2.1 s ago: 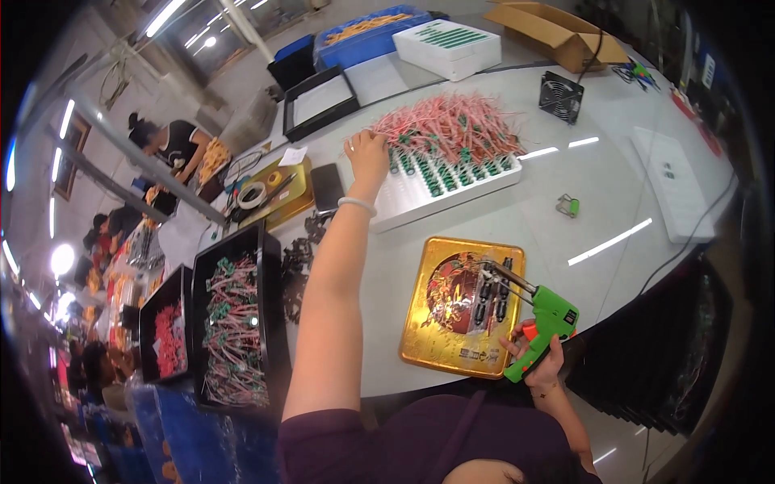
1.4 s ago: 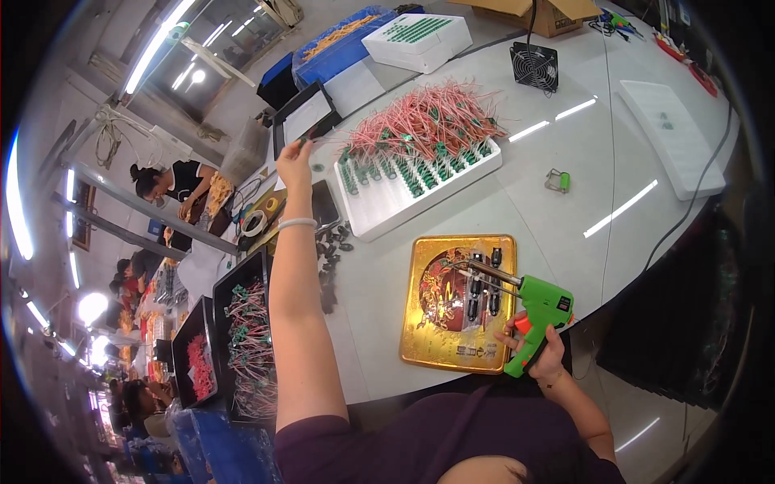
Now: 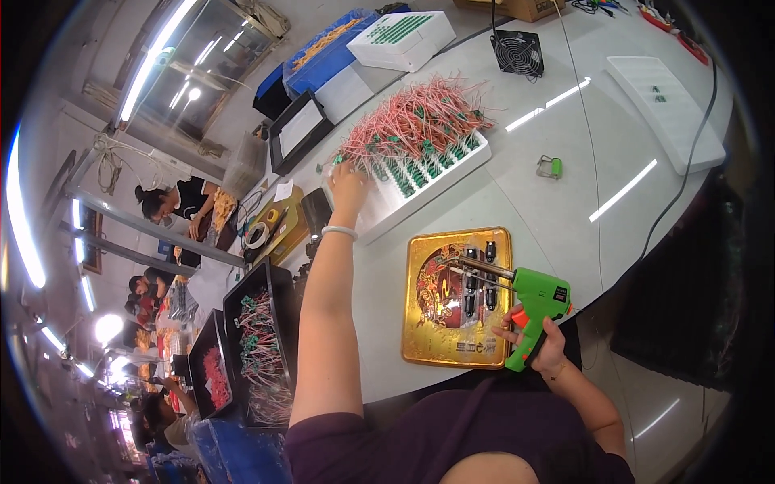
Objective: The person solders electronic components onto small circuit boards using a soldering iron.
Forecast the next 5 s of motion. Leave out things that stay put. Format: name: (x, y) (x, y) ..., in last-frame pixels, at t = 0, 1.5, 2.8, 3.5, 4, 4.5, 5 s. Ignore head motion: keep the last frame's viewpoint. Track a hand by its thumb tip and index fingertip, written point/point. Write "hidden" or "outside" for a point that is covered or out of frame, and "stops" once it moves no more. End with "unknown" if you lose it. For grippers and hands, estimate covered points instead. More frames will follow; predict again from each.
green soldering gun: (536, 298) hidden (537, 297) (540, 294) (543, 294) (541, 293) (550, 309)
green circuit board with wires: hidden hidden (374, 155) (246, 147) (214, 323) (316, 376) (422, 370)
left hand: (367, 184)/(359, 180) (313, 172)/(313, 175) (388, 165)/(378, 158) (242, 155)/(236, 151) (211, 329)/(199, 323) (311, 383)/(307, 368) (427, 379)/(425, 361)

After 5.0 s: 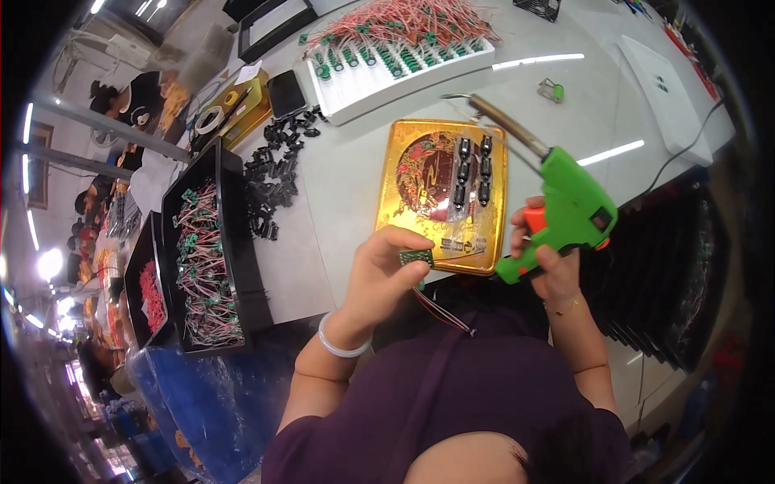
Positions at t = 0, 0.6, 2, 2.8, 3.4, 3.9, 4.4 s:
green soldering gun: (569, 203) (558, 203) (583, 258) stops
green circuit board with wires: (415, 258) (377, 216) (447, 227) stops
left hand: (422, 270)/(419, 247) (387, 228)/(388, 214) (470, 219)/(462, 224) stops
right hand: (548, 247)/(530, 200) (542, 236)/(523, 207) (580, 287)/(558, 264) (577, 287)/(555, 267) unknown

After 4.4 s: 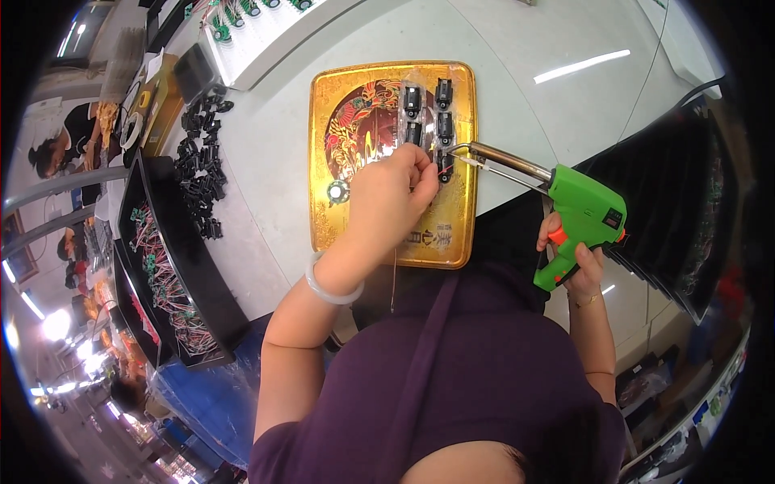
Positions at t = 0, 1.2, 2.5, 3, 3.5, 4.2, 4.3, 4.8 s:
green soldering gun: (581, 207) (575, 207) (577, 210) (577, 212) (596, 205) (593, 194) (593, 194) (598, 199)
left hand: (432, 170)/(422, 173) (431, 174)/(421, 174) (431, 173)/(421, 175) (431, 173)/(422, 175) (431, 172)/(421, 174) (444, 185)/(431, 177) (444, 188)/(431, 183) (426, 204)/(425, 195)
right hand: (582, 247)/(551, 223) (573, 241)/(551, 232) (568, 246)/(549, 229) (567, 246)/(552, 236) (606, 246)/(565, 205) (607, 234)/(560, 191) (607, 235)/(560, 192) (613, 242)/(566, 200)

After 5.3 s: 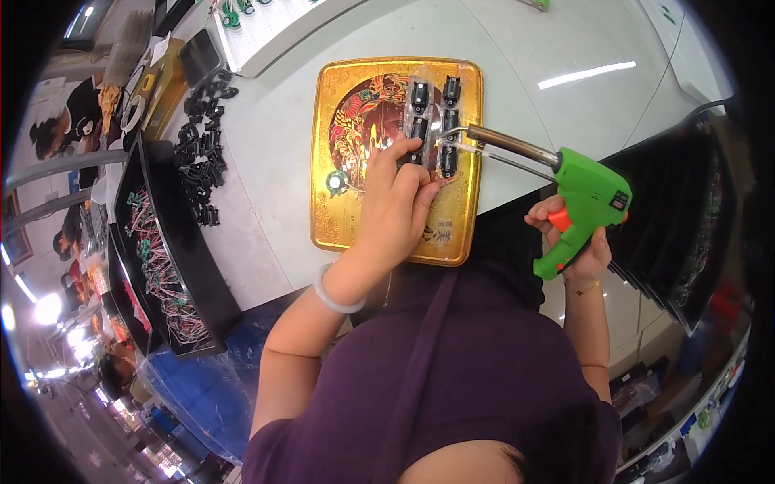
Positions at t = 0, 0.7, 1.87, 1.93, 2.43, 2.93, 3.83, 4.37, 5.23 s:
green soldering gun: (586, 195) (577, 219) (571, 221) (571, 221) (571, 231) (579, 239) (545, 142) (539, 135) (529, 141)
green circuit board with wires: (407, 192) (396, 204) (395, 206) (395, 207) (395, 208) (394, 209) (389, 186) (352, 203) (116, 181)
small black plastic socket: (448, 161) (448, 161) (448, 161) (448, 161) (448, 161) (448, 161) (448, 161) (369, 226) hidden
left hand: (434, 187)/(423, 182) (417, 199)/(404, 204) (420, 204)/(406, 206) (420, 204)/(406, 206) (418, 203)/(406, 205) (418, 203)/(406, 207) (391, 191)/(366, 173) (352, 218)/(338, 207) (116, 152)/(109, 159)
right hand: (611, 229)/(553, 205) (597, 254)/(554, 215) (586, 255)/(549, 240) (585, 257)/(549, 242) (577, 267)/(549, 253) (584, 279)/(544, 245) (575, 183)/(510, 152) (562, 166)/(512, 139) (553, 174)/(507, 145)

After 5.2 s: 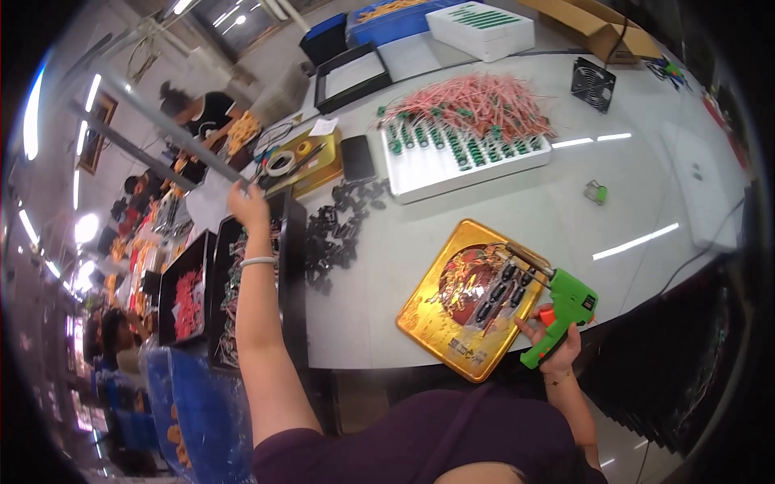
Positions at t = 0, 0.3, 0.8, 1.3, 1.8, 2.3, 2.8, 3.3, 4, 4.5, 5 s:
green soldering gun: (567, 301) (564, 303) (558, 305) (557, 306) (558, 303) (568, 304) (561, 321) (557, 328) (557, 312) (586, 331) (589, 346)
gold tin lid: (473, 300) (473, 300) (473, 300) (473, 300) (473, 300) (473, 300) (473, 300) (473, 300) (479, 298) (491, 295) (491, 295)
green circuit board with wires: hidden hidden hidden (465, 126) (390, 41) (313, 207) (467, 351) (489, 357) (431, 300) (454, 304) (473, 309)
left hand: (258, 186)/(247, 186) (449, 144)/(448, 142) (443, 132)/(441, 129) (471, 138)/(461, 126) (395, 47)/(383, 42) (318, 213)/(305, 217) (464, 356)/(471, 345) (491, 367)/(493, 349) (452, 290)/(453, 288) (466, 297)/(465, 296) (493, 300)/(485, 302)
right hand: (577, 323)/(552, 303) (572, 325)/(548, 303) (567, 327)/(542, 304) (564, 329)/(538, 305) (562, 327)/(538, 305) (575, 326)/(545, 307) (524, 366)/(528, 319) (511, 362)/(523, 324) (542, 337)/(529, 310) (585, 356)/(567, 327) (592, 372)/(568, 350)

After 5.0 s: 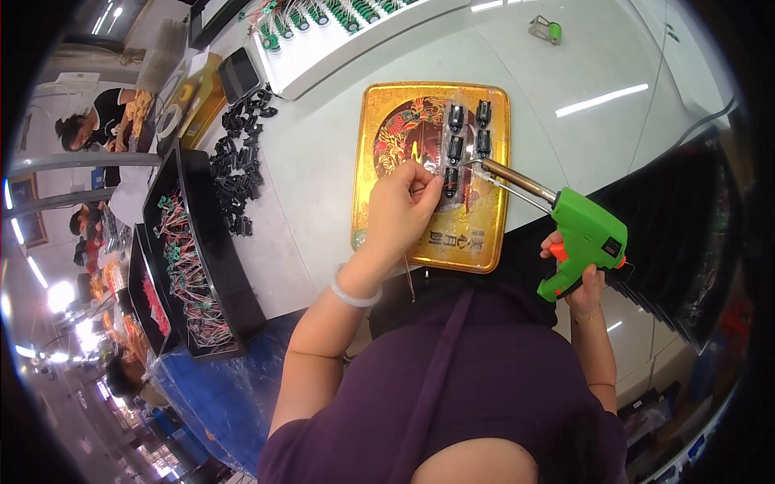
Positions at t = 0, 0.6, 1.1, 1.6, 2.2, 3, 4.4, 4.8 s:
green soldering gun: (585, 231) (572, 227) (571, 225) (569, 228) (583, 205) (549, 192) (567, 220) (565, 224)
green circuit board with wires: (415, 200) (418, 203) hidden hidden (417, 202) (415, 202) (409, 220) (409, 221)
right hand: (596, 269)/(557, 235) (584, 261)/(550, 240) (582, 254)/(549, 240) (575, 256)/(549, 245) (598, 238)/(547, 215) (569, 220)/(522, 195) (589, 248)/(548, 234) (579, 256)/(548, 244)

